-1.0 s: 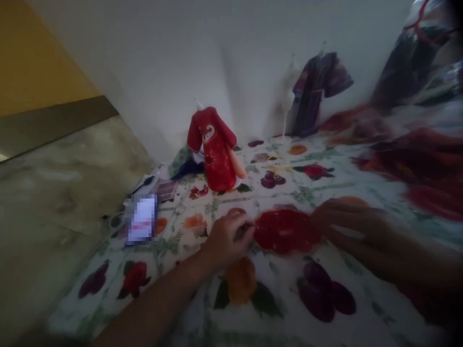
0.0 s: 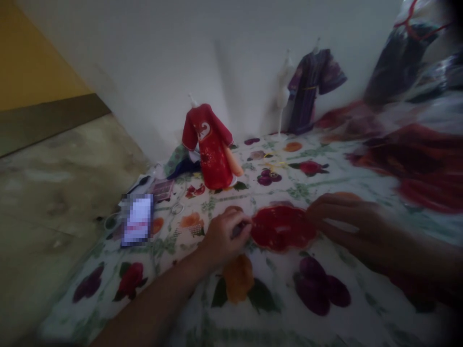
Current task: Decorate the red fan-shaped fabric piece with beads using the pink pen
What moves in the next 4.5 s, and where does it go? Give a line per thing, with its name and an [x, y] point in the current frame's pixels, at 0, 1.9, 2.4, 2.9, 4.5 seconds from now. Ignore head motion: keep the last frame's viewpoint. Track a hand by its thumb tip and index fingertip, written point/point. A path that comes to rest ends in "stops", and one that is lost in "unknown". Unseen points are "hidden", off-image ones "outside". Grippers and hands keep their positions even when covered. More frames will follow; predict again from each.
left hand: [249, 227]/[255, 227] [259, 237]/[259, 236] [262, 237]/[261, 235] [249, 229]/[254, 233] [271, 261]/[280, 249]

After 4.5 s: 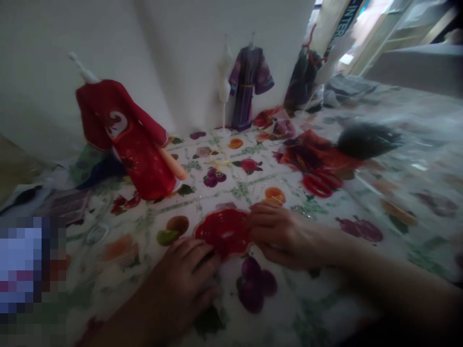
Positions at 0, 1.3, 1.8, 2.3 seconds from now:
left hand: [214, 279]/[223, 259] [224, 294]/[209, 288] [227, 308]/[217, 290] [202, 295]/[201, 310]

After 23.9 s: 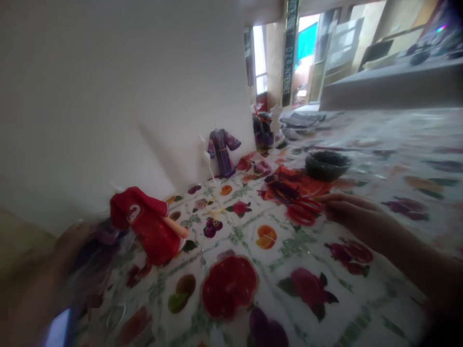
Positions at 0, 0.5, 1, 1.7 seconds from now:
clear bag with blue and green fabric: hidden [101, 243] [79, 255] [45, 279]

